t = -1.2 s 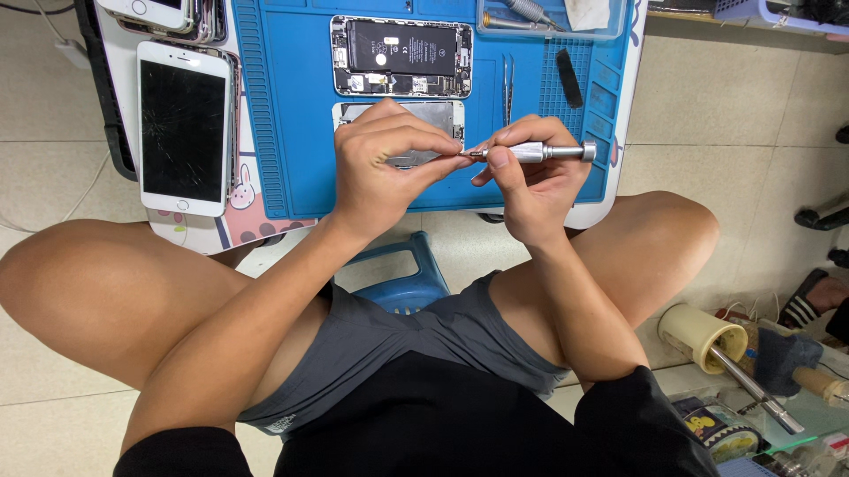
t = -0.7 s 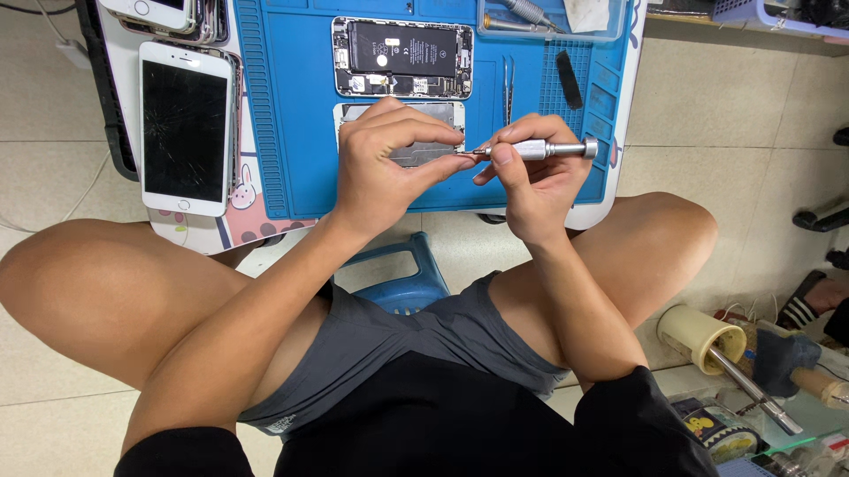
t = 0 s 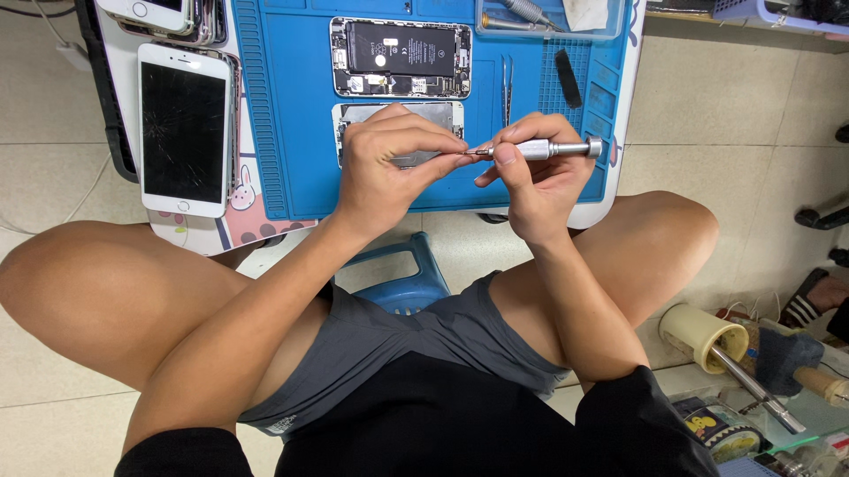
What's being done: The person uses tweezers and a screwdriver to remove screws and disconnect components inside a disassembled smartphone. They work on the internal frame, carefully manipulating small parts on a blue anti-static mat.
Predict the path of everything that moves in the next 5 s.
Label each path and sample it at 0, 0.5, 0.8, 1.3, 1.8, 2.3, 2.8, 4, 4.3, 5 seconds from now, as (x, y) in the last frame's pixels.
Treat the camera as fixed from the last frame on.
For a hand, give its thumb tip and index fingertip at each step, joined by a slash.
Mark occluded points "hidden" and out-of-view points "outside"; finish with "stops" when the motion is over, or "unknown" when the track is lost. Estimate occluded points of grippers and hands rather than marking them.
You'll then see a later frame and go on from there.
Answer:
silver precision screwdriver: (535, 150) (533, 152) (530, 150) (527, 144) (523, 120) (498, 114) (493, 114) (482, 115) (475, 111) hidden
left hand: (468, 154)/(469, 152) (466, 151)/(471, 154) (461, 147)/(469, 153) (461, 144)/(464, 144) (447, 181)/(447, 138) (437, 167)/(440, 135) (432, 157)/(440, 134) (427, 150)/(438, 137) (429, 155)/(438, 135) (430, 159)/(440, 133)
right hand: (499, 143)/(507, 142) (496, 141)/(503, 142) (490, 144)/(499, 142) (490, 139)/(495, 135) (489, 113)/(500, 115) (468, 112)/(474, 115) (464, 113)/(471, 116) (478, 107)/(476, 110) (476, 100)/(472, 99) (468, 103)/(466, 86)

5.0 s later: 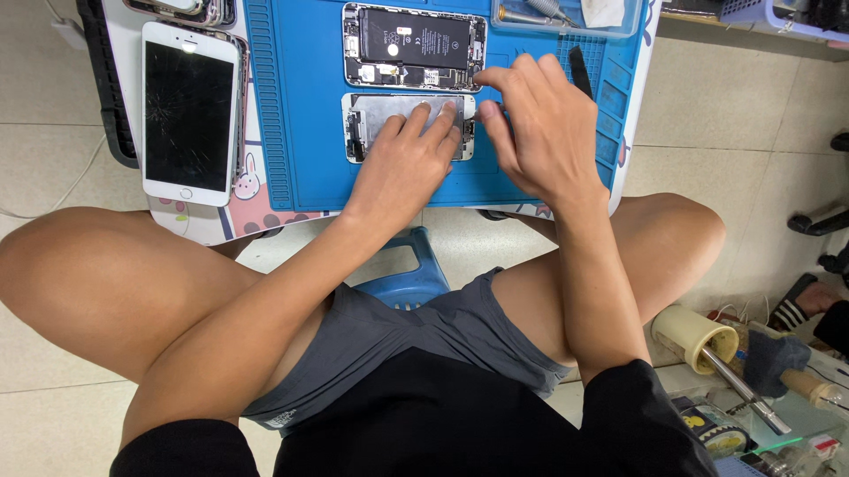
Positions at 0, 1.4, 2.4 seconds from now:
silver precision screwdriver: hidden (495, 117) (592, 7)
left hand: (439, 153)/(451, 127) (434, 144)/(450, 130) (457, 166)/(460, 121)
right hand: (486, 97)/(484, 79) (484, 115)/(494, 111) (584, 11)/outside

